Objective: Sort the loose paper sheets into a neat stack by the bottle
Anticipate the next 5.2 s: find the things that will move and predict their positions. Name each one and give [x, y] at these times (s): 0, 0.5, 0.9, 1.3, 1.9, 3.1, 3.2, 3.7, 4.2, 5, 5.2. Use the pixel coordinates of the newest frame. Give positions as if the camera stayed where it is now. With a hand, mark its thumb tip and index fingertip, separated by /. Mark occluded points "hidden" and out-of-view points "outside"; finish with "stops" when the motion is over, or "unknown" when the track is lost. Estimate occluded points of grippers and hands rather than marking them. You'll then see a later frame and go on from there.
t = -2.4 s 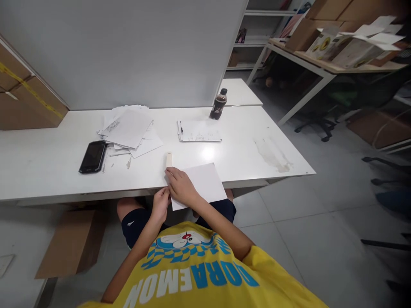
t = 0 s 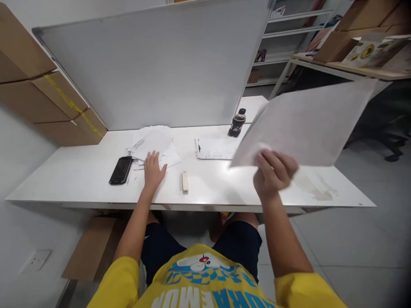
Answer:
cream stapler: [185, 182] [185, 182] [185, 182] [185, 182] [185, 182] [185, 182] [185, 182] [185, 182] [185, 182] [185, 182] [177, 193]
blank white paper set: [305, 127] [217, 147] [220, 149] stops
scribbled white paper set: [153, 144] [151, 145] [191, 159] [208, 160] [195, 174] [238, 191] [239, 184] [240, 184] [227, 189] [193, 220] [202, 212]
left hand: [167, 167]/[162, 157] [156, 163]/[156, 155] [173, 171]/[179, 165] [206, 182]/[214, 175] [153, 160]/[153, 157] [218, 210]/[218, 204] [214, 205]/[213, 199] [208, 184]/[207, 179] [204, 188]/[200, 181] [161, 194]/[163, 194] [180, 179]/[185, 179]
right hand: [258, 163]/[251, 158] [215, 162]/[210, 155] [213, 163]/[209, 157] [213, 175]/[213, 170] [199, 184]/[195, 181] [252, 200]/[254, 198] [249, 199]/[250, 196] [266, 194]/[274, 182] [248, 195]/[247, 190] [218, 222]/[216, 217] [223, 219]/[222, 213]

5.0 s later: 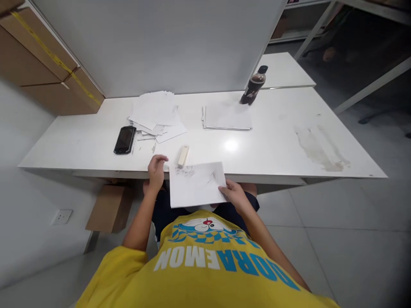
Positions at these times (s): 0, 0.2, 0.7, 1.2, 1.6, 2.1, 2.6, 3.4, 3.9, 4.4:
scribbled white paper set: [197, 184] [206, 177] [208, 180] [239, 127] [226, 114] stops
faintly marked white paper set: hidden hidden hidden hidden hidden hidden [153, 111] [214, 157] [237, 159] hidden
left hand: [165, 161]/[167, 161] [184, 147]/[190, 146] [188, 149]/[198, 148] [186, 133]/[190, 129] [216, 133]/[205, 111] [211, 128]/[203, 115] [155, 127]/[148, 120] [192, 135]/[194, 133] [163, 119]/[165, 122] [209, 143]/[208, 144]
right hand: [221, 187]/[218, 183] [226, 184]/[224, 180] [230, 186]/[228, 181] [259, 137]/[258, 134] [245, 117]/[252, 112] [244, 120]/[247, 114] [249, 126]/[249, 123] [233, 155]/[232, 146] [256, 157]/[253, 149] unknown

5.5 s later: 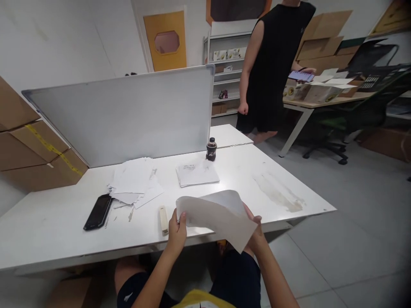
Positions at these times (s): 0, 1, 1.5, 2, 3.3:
faintly marked white paper set: [215, 218] [214, 207] [203, 238] [195, 250] [196, 244]
left hand: [183, 212]/[186, 207] [192, 214]/[187, 206] [159, 234]/[148, 224] [157, 229]/[156, 224] [177, 252]/[167, 245]
right hand: [257, 215]/[234, 198] [233, 208]/[231, 205] [228, 235]/[225, 226] [219, 254]/[216, 238] [194, 233]/[191, 220]

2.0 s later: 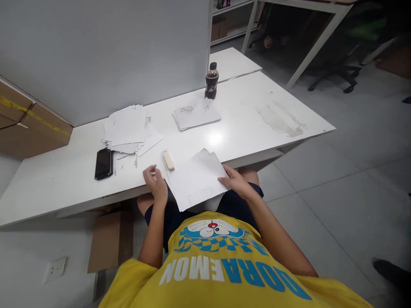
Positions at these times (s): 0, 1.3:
left hand: [160, 170]/[157, 166] [181, 184]/[171, 181]
right hand: [218, 178]/[214, 168] [195, 166]/[191, 156]

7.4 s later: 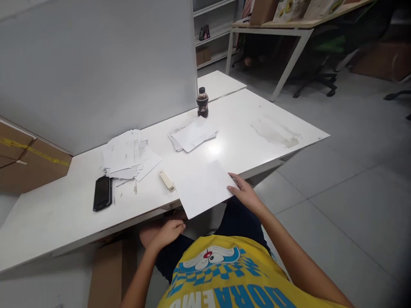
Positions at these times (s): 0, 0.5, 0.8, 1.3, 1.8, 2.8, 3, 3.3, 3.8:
plain white paper set: [204, 187] [195, 198] [196, 190] [195, 185] [196, 131] [192, 135] [188, 135] stops
bunch of white paper sheets: hidden hidden hidden hidden hidden [136, 154] [130, 152] [162, 164] [178, 179]
left hand: [181, 221]/[178, 232] [168, 177]/[168, 169] [169, 179]/[170, 169] [171, 182]/[175, 175] [195, 156]/[181, 136] [131, 167]/[129, 162] [124, 165]/[124, 161] [135, 174]/[138, 173] [149, 182]/[149, 179]
right hand: [228, 185]/[227, 174] [222, 192]/[219, 182] [222, 187]/[219, 177] [219, 182]/[215, 173] [213, 130]/[213, 122] [215, 132]/[211, 131] [217, 133]/[212, 131] [196, 157]/[191, 153] [196, 162]/[198, 161]

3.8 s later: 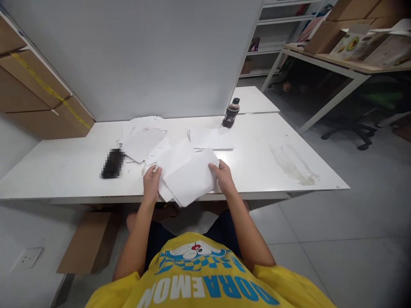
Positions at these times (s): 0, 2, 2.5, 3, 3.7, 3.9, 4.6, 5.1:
bunch of white paper sheets: [187, 174] [212, 206] [196, 202] [187, 199] [213, 174] [212, 175] [202, 190] [198, 182]
left hand: [162, 167]/[161, 164] [190, 202]/[190, 208] [176, 197]/[178, 201] [172, 204]/[175, 199] [190, 182]/[189, 174] [186, 184]/[184, 177] [176, 178]/[179, 169] [177, 178]/[179, 167]

